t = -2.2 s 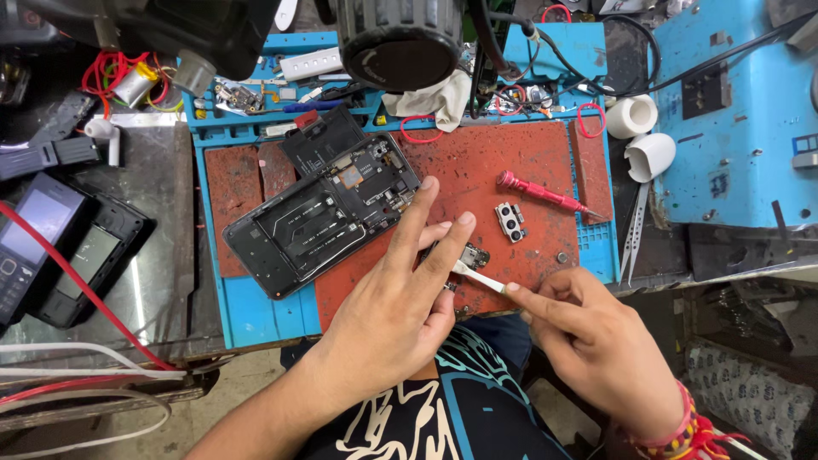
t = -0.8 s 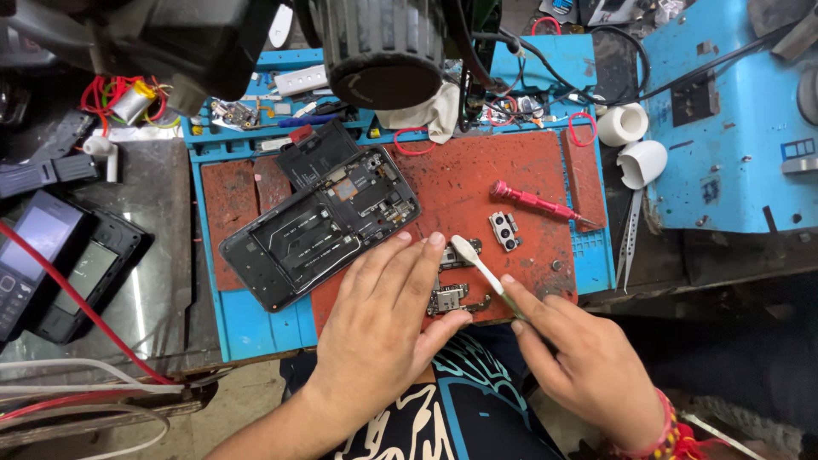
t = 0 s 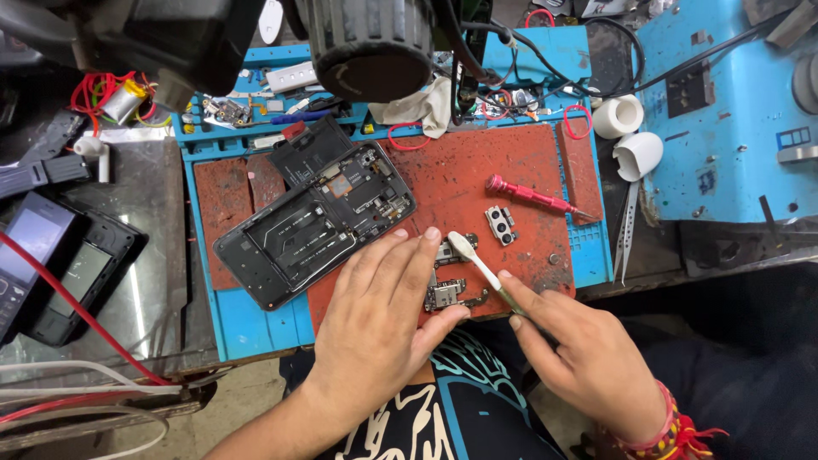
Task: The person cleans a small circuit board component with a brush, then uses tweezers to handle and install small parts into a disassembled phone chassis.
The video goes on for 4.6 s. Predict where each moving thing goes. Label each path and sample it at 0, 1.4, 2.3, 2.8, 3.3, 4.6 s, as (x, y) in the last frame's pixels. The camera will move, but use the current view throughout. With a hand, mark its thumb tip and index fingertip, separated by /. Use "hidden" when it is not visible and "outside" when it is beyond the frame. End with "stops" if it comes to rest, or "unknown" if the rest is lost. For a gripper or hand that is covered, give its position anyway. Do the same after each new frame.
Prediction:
white toothbrush: (510, 300) (519, 319) (516, 339) (524, 343) (521, 353) (536, 344)
left hand: (464, 317)/(431, 232) (461, 317)/(429, 231) (470, 326)/(428, 229) (453, 329)/(437, 239) (455, 337)/(437, 237) (458, 328)/(448, 257)
right hand: (517, 326)/(504, 275) (524, 353)/(496, 291) (520, 369)/(494, 323) (539, 378)/(510, 325) (534, 390)/(500, 335) (537, 377)/(521, 320)

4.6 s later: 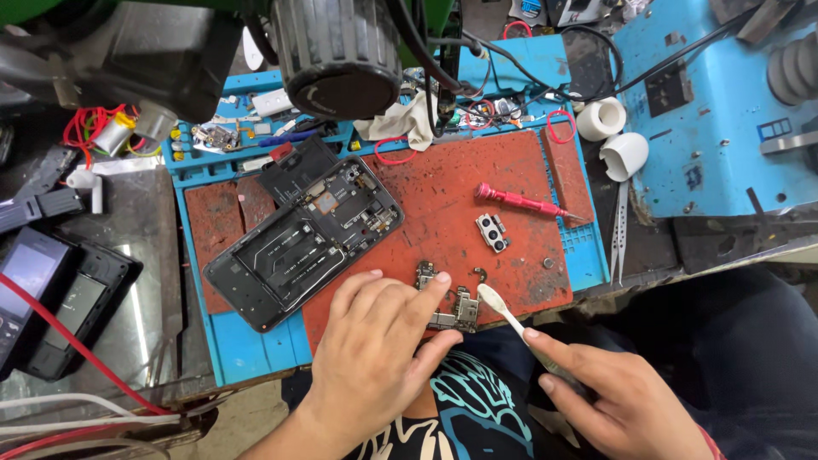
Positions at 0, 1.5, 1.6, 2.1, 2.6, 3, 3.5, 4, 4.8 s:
white toothbrush: (539, 351) (490, 381) (491, 392) (518, 376) (523, 371) (521, 360) (554, 394) (703, 363) (575, 380)
small circuit board: (450, 303) (448, 303) (449, 300) (460, 304) (461, 304) (459, 302) (461, 303) (472, 305) (463, 300)
left hand: (458, 342)/(442, 273) (458, 345)/(443, 273) (464, 341)/(440, 264) (481, 340)/(448, 265) (484, 337)/(446, 267) (483, 336)/(446, 266) (483, 337)/(445, 268) (493, 337)/(456, 265) (489, 348)/(450, 262)
right hand: (543, 386)/(523, 328) (483, 412)/(495, 345) (481, 421)/(493, 353) (511, 404)/(502, 334) (521, 402)/(507, 340) (523, 396)/(510, 326) (578, 440)/(548, 375) (675, 357)/(696, 353) (569, 411)/(577, 357)

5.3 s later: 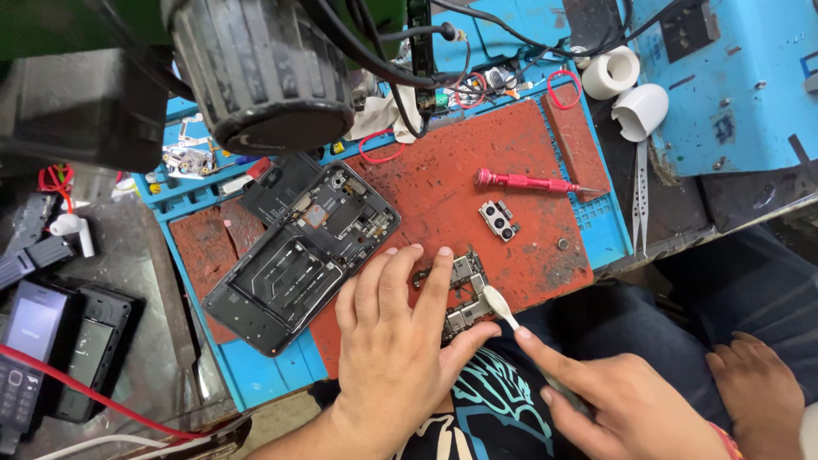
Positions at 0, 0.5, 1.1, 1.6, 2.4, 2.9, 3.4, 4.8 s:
white toothbrush: (544, 367) (633, 218) (578, 143) stops
metal tweezers: (640, 198) (640, 198) (640, 198) (640, 198) (667, 336) (557, 344) (545, 335) (633, 338)
left hand: (495, 334)/(443, 256) (498, 341)/(446, 257) (493, 333)/(447, 257) (489, 327)/(445, 257) (483, 326)/(445, 261) (483, 321)/(446, 259) (478, 321)/(445, 259) (486, 328)/(455, 273)
right hand: (548, 402)/(523, 333) (618, 264)/(649, 201) (604, 186)/(628, 121) (634, 215)/(660, 171) (649, 342)/(667, 325) (537, 329)/(568, 322) (518, 315)/(539, 306) (676, 308)/(627, 325)

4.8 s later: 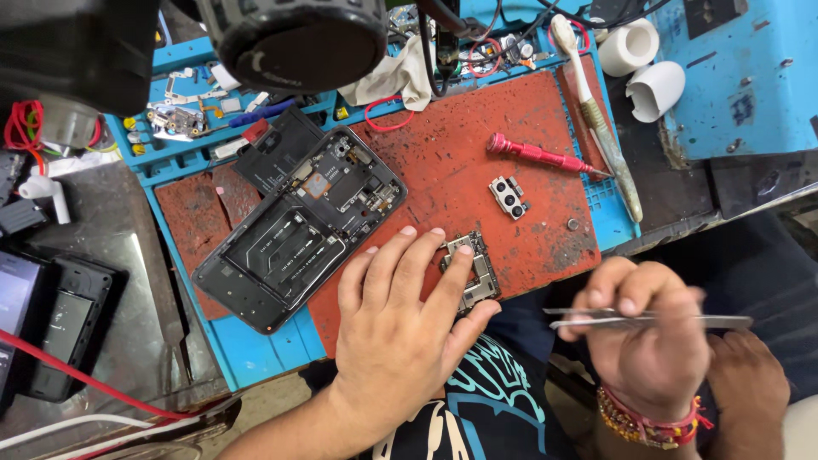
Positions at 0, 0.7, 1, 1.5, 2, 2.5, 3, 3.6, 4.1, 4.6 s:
metal tweezers: (649, 319) (561, 297) (549, 301) (531, 302) (674, 342) (680, 309) (661, 282) (653, 286) (738, 221) (625, 157)
left hand: (491, 308)/(461, 251) (484, 308)/(459, 249) (484, 305)/(459, 246) (481, 305)/(458, 243) (489, 310)/(461, 246) (478, 298)/(465, 238) (480, 302)/(472, 244) stops
right hand: (685, 291)/(632, 308) (508, 270)/(537, 274) (499, 269)/(529, 278) (489, 274)/(510, 285) (646, 309)/(692, 306) (647, 275)/(708, 262) (609, 276)/(638, 258) (585, 265)/(610, 244) (701, 191)/(693, 230) (668, 171)/(686, 159)

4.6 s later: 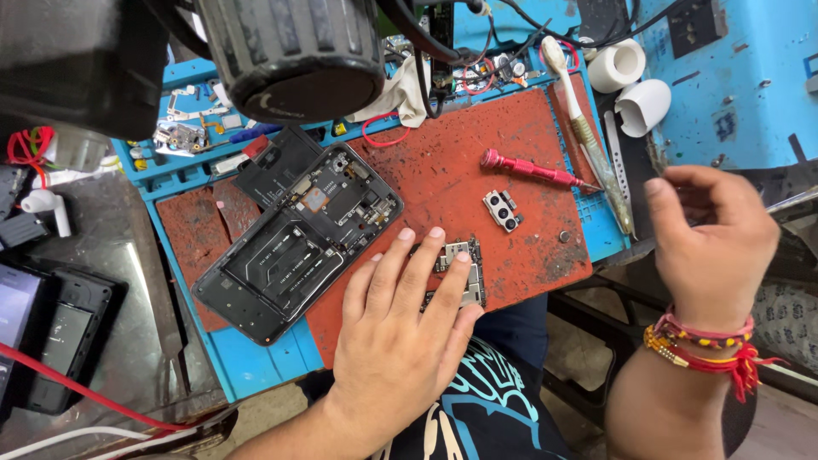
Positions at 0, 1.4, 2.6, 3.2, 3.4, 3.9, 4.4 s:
white toothbrush: (583, 132) (549, 304) (537, 337) (547, 344) (532, 331) (536, 336) (522, 310)
left hand: (476, 315)/(459, 258) (471, 299)/(445, 249) (477, 318)/(445, 254) (470, 322)/(446, 254) (472, 320)/(444, 252) stops
right hand: (653, 183)/(670, 172) (570, 347)/(566, 287) (547, 376)/(523, 314) (556, 377)/(530, 319) (546, 371)/(521, 307) (548, 371)/(522, 307) (537, 358)/(521, 300)

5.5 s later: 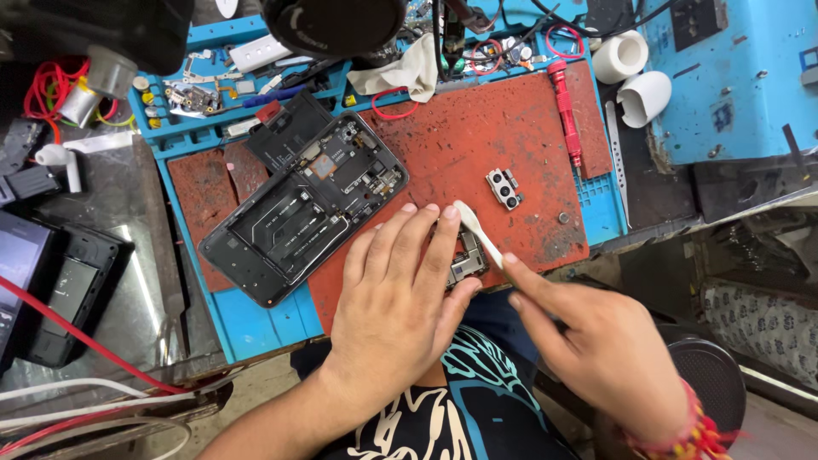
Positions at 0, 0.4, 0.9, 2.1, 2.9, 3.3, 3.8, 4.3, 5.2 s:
white toothbrush: (518, 279) (530, 299) (526, 300) (544, 330) (526, 304) (508, 299) (538, 307) (509, 305) (533, 290)
left hand: (473, 286)/(449, 210) (474, 285)/(449, 210) (474, 285)/(451, 209) (439, 305)/(452, 207) (429, 299)/(426, 197) (429, 301)/(430, 196) (435, 302)/(433, 199) (429, 298)/(434, 201) (444, 299)/(447, 204)
right hand: (515, 308)/(507, 259) (529, 323)/(519, 273) (523, 328)/(517, 276) (544, 362)/(525, 307) (532, 334)/(503, 289) (522, 332)/(492, 285) (538, 334)/(511, 289) (523, 338)/(498, 292) (536, 318)/(519, 267)

